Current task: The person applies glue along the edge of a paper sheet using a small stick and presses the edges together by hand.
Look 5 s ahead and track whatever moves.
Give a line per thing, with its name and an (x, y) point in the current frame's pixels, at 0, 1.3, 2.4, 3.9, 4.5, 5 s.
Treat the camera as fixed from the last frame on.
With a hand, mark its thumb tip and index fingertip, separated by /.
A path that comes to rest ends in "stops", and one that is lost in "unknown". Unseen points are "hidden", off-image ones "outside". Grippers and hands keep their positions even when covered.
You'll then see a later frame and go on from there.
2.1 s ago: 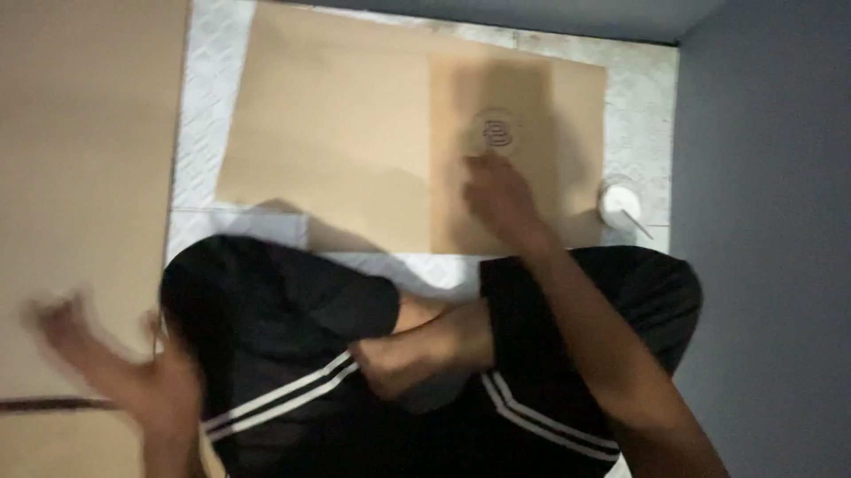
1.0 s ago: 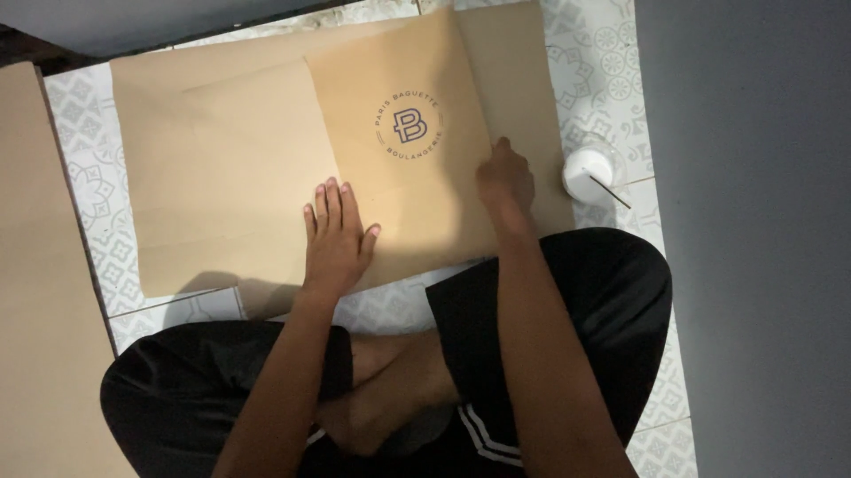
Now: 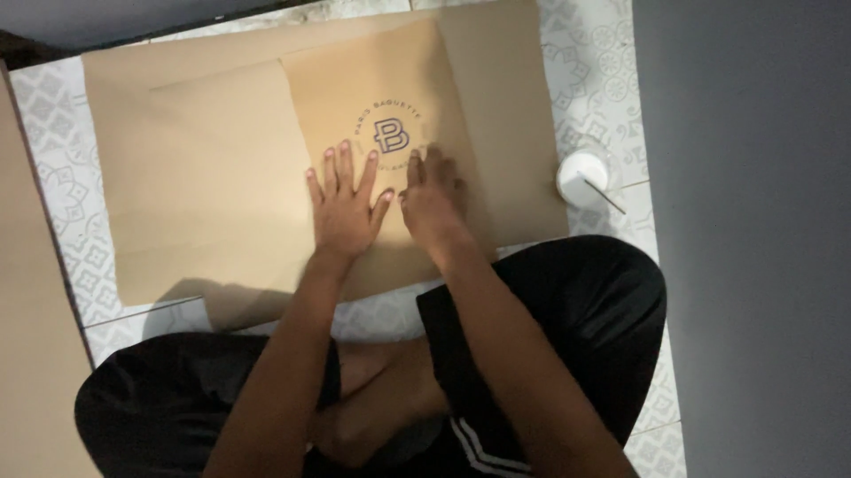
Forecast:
brown paper bag sheet with Paris Baguette logo: (332, 177) (329, 174) (324, 167) (335, 163) (348, 215) (346, 191)
left hand: (391, 193)/(375, 152) (466, 69)/(447, 14) (418, 114)/(407, 76) (394, 275)/(359, 239) (359, 255)/(303, 254) (334, 230)/(280, 215)
right hand: (405, 191)/(415, 153) (406, 197)/(428, 149) (467, 240)/(464, 199) (394, 208)/(411, 188) (408, 220)/(411, 213) (398, 280)/(394, 264)

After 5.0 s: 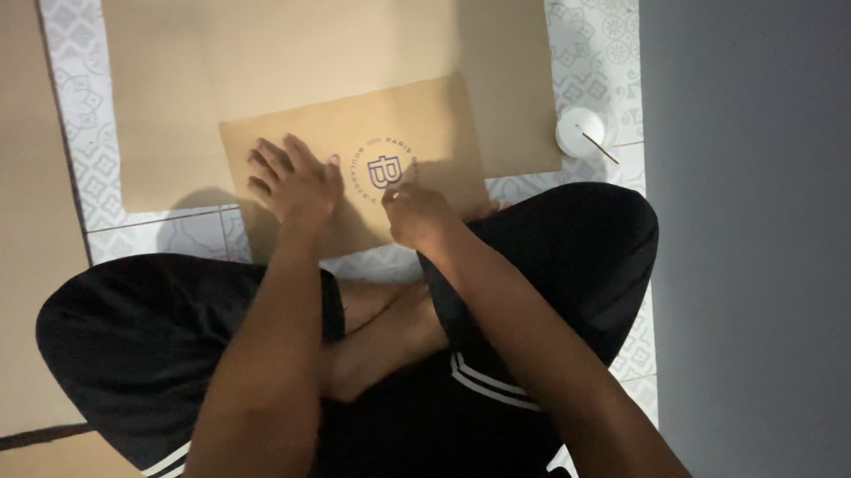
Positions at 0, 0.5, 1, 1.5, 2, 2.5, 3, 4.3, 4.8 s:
brown paper bag sheet with Paris Baguette logo: (348, 122) (347, 116) (344, 111) (337, 116) (343, 121) (348, 125) (339, 122) (342, 134) (343, 140)
left hand: (334, 157)/(283, 139) (391, 166)/(372, 117) (405, 182)/(385, 132) (300, 122)/(275, 81) (331, 128)/(302, 87) (338, 131)/(307, 94) (316, 100)/(275, 66) (300, 102)/(274, 103) (292, 115)/(269, 76)
right hand: (392, 217)/(389, 204) (415, 151)/(427, 111) (402, 164)/(407, 119) (379, 113)/(387, 91) (310, 37)/outside (319, 13)/outside outside (320, 72)/(321, 58) (317, 105)/(297, 57)

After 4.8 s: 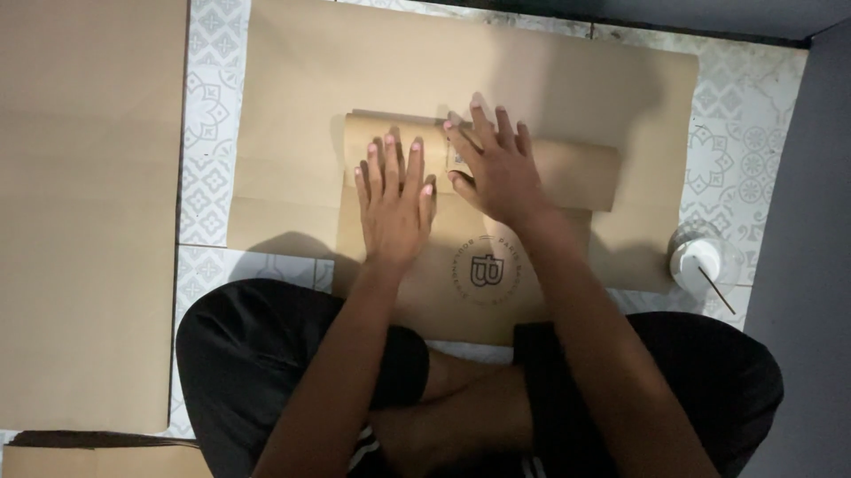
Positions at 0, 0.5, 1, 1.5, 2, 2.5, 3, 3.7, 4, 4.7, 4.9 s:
left hand: (427, 185)/(417, 142) (434, 183)/(421, 148) (436, 185)/(422, 148) (442, 188)/(424, 151) (447, 197)/(414, 157) (450, 208)/(413, 165) (427, 183)/(407, 143) (429, 183)/(408, 143) stops
right hand: (451, 178)/(447, 127) (442, 179)/(435, 135) (441, 177)/(433, 136) (448, 172)/(437, 131) (447, 170)/(442, 127) (444, 173)/(436, 130) (438, 172)/(435, 130) (460, 166)/(471, 124) (480, 154)/(493, 128) (409, 128)/(415, 128) (382, 123)/(387, 122)

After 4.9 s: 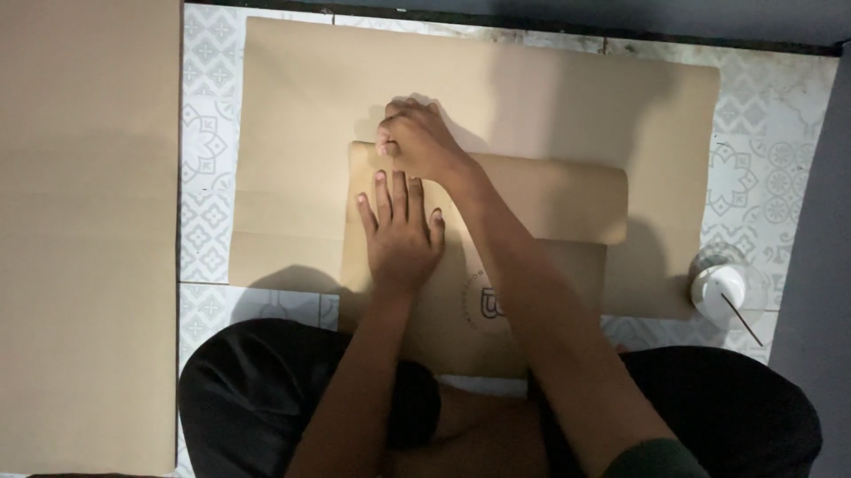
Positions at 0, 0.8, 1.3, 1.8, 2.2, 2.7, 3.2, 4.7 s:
brown paper bag sheet with Paris Baguette logo: (479, 255) (473, 254) (466, 251) (463, 247) (468, 250) stops
left hand: (439, 214)/(415, 178) (436, 221)/(412, 175) (436, 217)/(412, 174) (438, 218)/(412, 176) (432, 214)/(410, 172) (466, 196)/(458, 157) (424, 175)/(384, 143) (394, 178)/(371, 145)
right hand: (385, 149)/(391, 148) (438, 155)/(437, 143) (520, 159)/(536, 158) (608, 165)/(606, 169) (540, 174)/(550, 163) (465, 200)/(478, 163) (465, 201)/(478, 161) (473, 182)/(475, 158)

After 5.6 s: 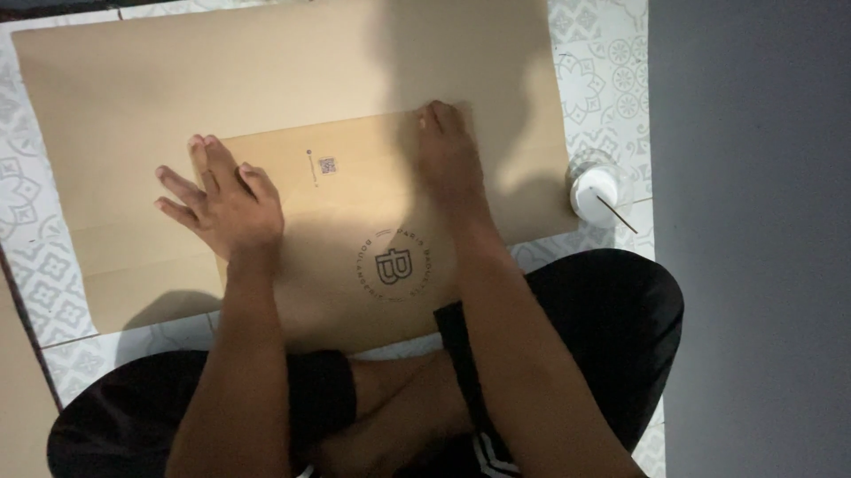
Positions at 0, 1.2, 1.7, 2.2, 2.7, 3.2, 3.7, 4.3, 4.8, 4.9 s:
left hand: (243, 169)/(206, 143) (315, 159)/(285, 122) (253, 173)/(212, 137) (256, 175)/(214, 142) (257, 176)/(213, 143) (267, 171)/(221, 136) (332, 179)/(310, 134) (290, 175)/(234, 137) stops
right hand: (421, 122)/(421, 116) (367, 172)/(371, 129) (315, 176)/(319, 140) (350, 152)/(362, 123) (427, 131)/(438, 114) (419, 143)/(424, 112) (341, 189)/(347, 139) (280, 176)/(280, 141) (324, 155)/(339, 124) (361, 149)/(377, 118)

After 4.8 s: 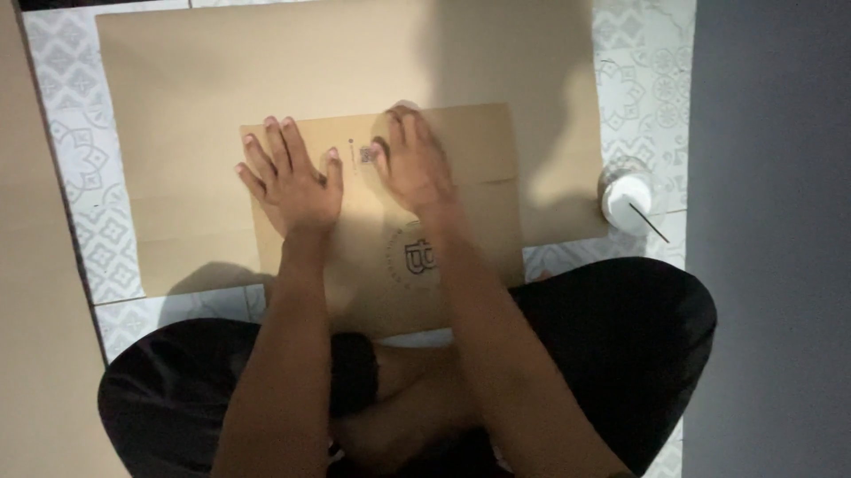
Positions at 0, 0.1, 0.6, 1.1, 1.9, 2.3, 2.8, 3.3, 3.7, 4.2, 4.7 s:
brown paper bag sheet with Paris Baguette logo: (386, 215) (385, 215) (387, 213) (379, 205) (383, 194) (382, 194) (382, 194) (386, 164) (361, 154) stops
left hand: (334, 157)/(287, 121) (334, 157)/(284, 121) (337, 152)/(290, 120) (376, 144)/(366, 96) (440, 152)/(438, 120) (444, 159)/(434, 120) (421, 147)/(414, 115) (251, 187)/(242, 173) (262, 227)/(250, 211) (290, 249)/(235, 193) (320, 226)/(290, 165)
right hand: (371, 142)/(387, 115) (406, 139)/(423, 111) (488, 137)/(511, 112) (431, 217)/(429, 181) (495, 207)/(505, 187) (493, 208)/(503, 186) (419, 201)/(444, 183) (424, 156)/(423, 142) (366, 191)/(390, 145) (355, 213)/(384, 158) (374, 216)/(391, 159)

